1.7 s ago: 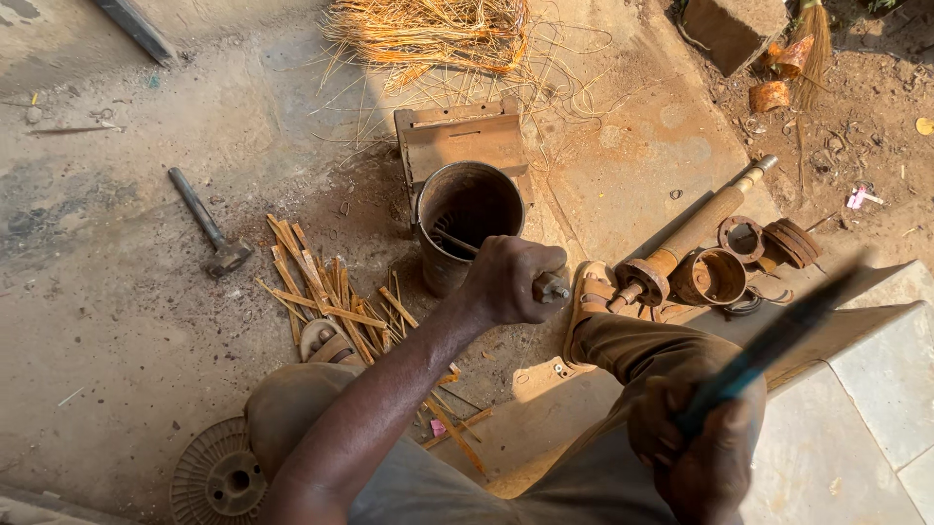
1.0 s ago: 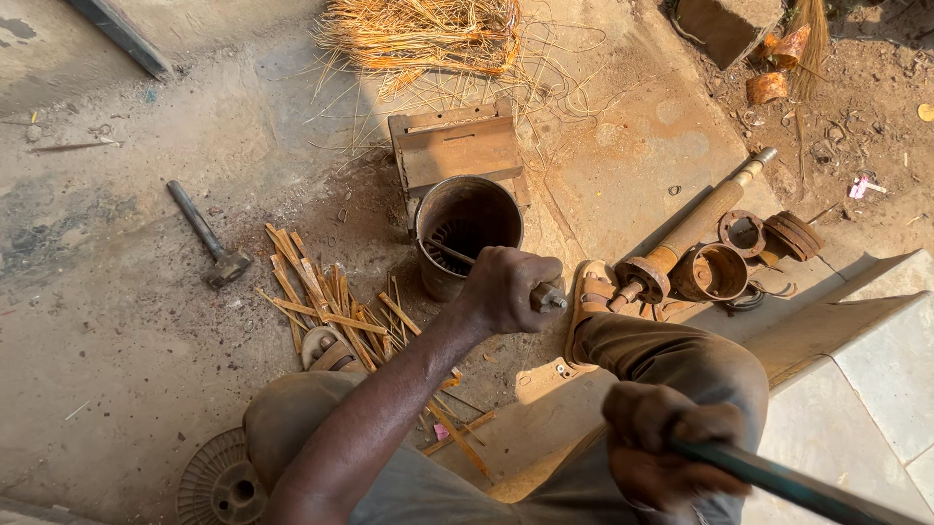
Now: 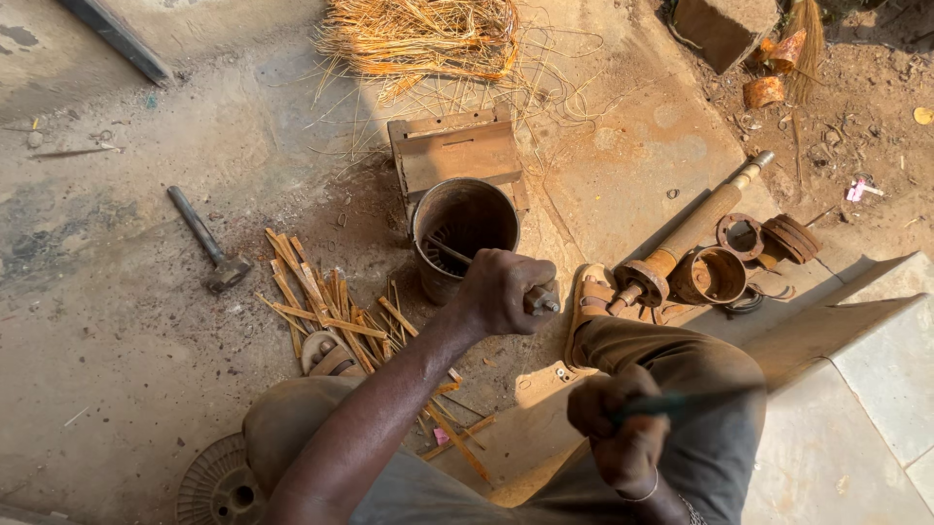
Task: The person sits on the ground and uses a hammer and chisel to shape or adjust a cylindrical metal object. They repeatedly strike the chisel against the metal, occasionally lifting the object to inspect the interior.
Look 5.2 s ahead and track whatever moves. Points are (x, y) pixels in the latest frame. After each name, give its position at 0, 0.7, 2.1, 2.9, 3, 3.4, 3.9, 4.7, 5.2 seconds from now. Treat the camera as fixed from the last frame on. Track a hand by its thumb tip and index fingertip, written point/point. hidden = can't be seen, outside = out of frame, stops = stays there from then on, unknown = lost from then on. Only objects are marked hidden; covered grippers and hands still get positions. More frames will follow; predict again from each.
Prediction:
rusty cylindrical motor housing: (464, 236) (464, 236) (464, 236) (467, 214) (470, 222) (475, 255) (470, 235) (474, 249) (474, 249)
flat steel chisel with blue paint: (674, 403) (705, 382) (600, 360) (547, 141) (534, 139) (514, 175) (538, 181) (568, 234) (612, 419)
long screwdriver with worn handle: (496, 273) (492, 278) (487, 278) (376, 222) (396, 231) (405, 253) (399, 200) (501, 320) (493, 308)
left hand: (552, 294)/(533, 295) (549, 299)/(521, 298) (551, 285)/(521, 299) (412, 206)/(400, 191) (428, 215)/(412, 192) (427, 245)/(419, 208) (431, 198)/(428, 178) (572, 373)/(570, 370) (555, 349)/(537, 342)
right hand: (671, 401)/(625, 396) (711, 433)/(657, 426) (604, 404)/(588, 427) (514, 164)/(523, 145) (504, 160)/(512, 146) (507, 208)/(513, 217) (521, 205)/(525, 223) (564, 256)/(553, 269) (607, 476)/(575, 457)

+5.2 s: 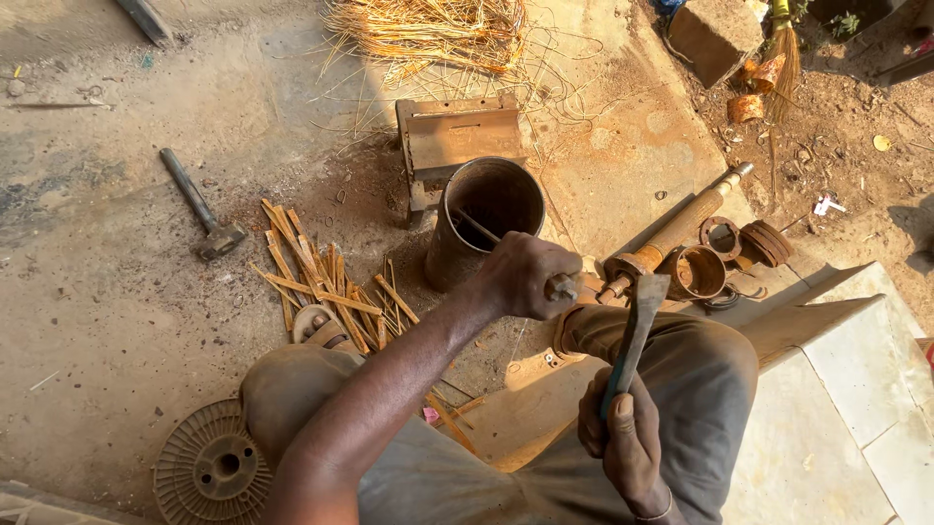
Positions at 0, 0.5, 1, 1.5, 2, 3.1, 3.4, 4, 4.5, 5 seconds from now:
flat steel chisel with blue paint: (630, 350) (597, 313) (681, 338) (832, 381) (860, 462) (597, 308) (671, 340) (616, 312) (597, 303) (605, 302)
long screwdriver with worn handle: (517, 254) (522, 242) (531, 236) (534, 239) (535, 241) (531, 236) stops
left hand: (573, 294)/(557, 286) (577, 276)/(560, 270) (593, 257)/(579, 260) (594, 263)/(570, 260) (597, 265)/(574, 265) (593, 260)/(574, 258) (586, 267)/(570, 263) (587, 262)/(567, 261) stops
right hand: (627, 397)/(591, 390) (608, 357)/(584, 369) (680, 385)/(630, 381) (776, 407)/(715, 379) (808, 457)/(750, 421) (605, 337)/(582, 368) (657, 377)/(621, 364) (635, 346)/(604, 345) (592, 323)/(575, 348) (592, 325)/(574, 338)

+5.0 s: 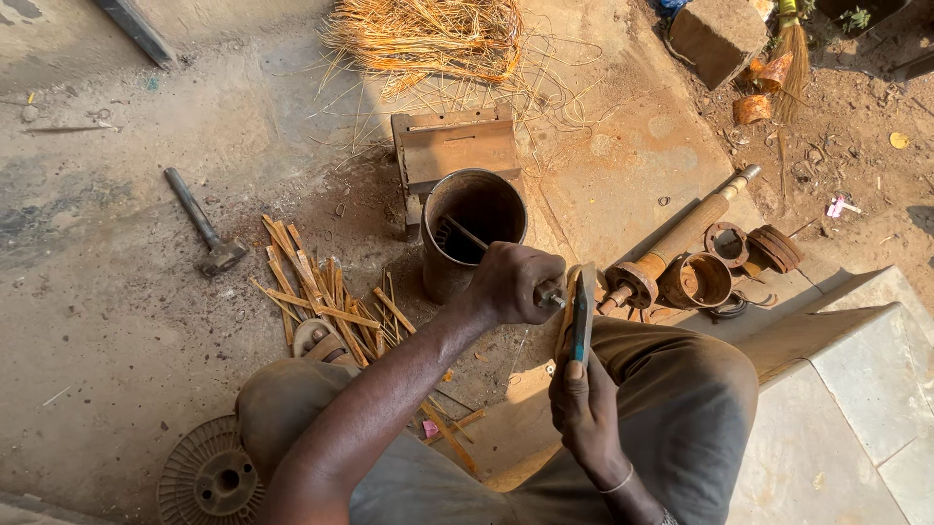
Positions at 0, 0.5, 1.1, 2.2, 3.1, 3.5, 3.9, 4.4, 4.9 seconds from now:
flat steel chisel with blue paint: (581, 332) (556, 342) (698, 392) (705, 462) (725, 427) (653, 405) (591, 343) (627, 358) (705, 383)
left hand: (562, 288)/(541, 287) (561, 291)/(540, 287) (557, 282)/(541, 282) (560, 287)/(542, 280) (550, 289)/(533, 289) (554, 288)/(539, 283) (553, 281)/(535, 284) (544, 283)/(528, 277) (546, 286)/(529, 284)
right hand: (566, 358)/(551, 368) (554, 374)/(553, 388) (695, 423)/(635, 411) (641, 413)/(626, 401) (700, 443)/(643, 423) (663, 425)/(623, 423) (598, 380)/(573, 398) (636, 398)/(597, 392) (677, 425)/(629, 395)

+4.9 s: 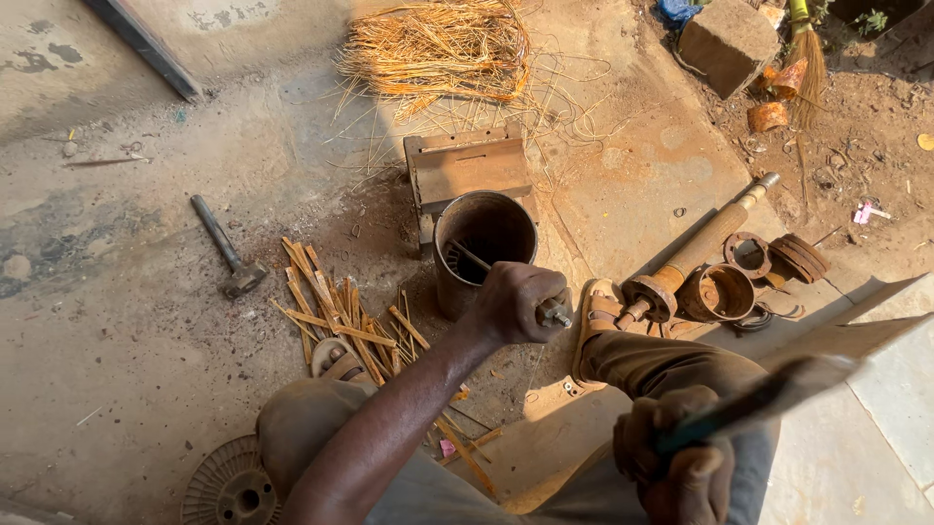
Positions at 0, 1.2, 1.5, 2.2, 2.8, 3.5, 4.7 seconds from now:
flat steel chisel with blue paint: (737, 411) (613, 363) outside (646, 364) (838, 474) (645, 414) (748, 391)
right hand: (709, 457)/(657, 423) (624, 398)/(593, 400) (765, 521)/(717, 466) (671, 422)/(629, 426) (835, 513)/(740, 460) (664, 405)/(625, 400) (741, 446)/(684, 430)

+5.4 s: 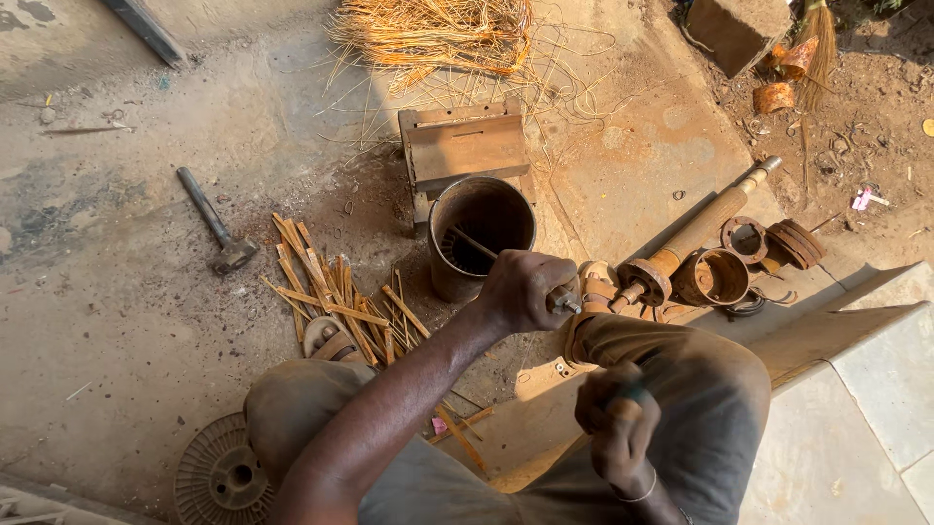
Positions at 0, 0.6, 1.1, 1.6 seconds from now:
flat steel chisel with blue paint: (633, 394) (677, 337) (771, 379) (739, 419)
right hand: (673, 404)/(626, 387) (672, 387)/(630, 390) (751, 425)/(690, 407) (697, 460)/(654, 438)

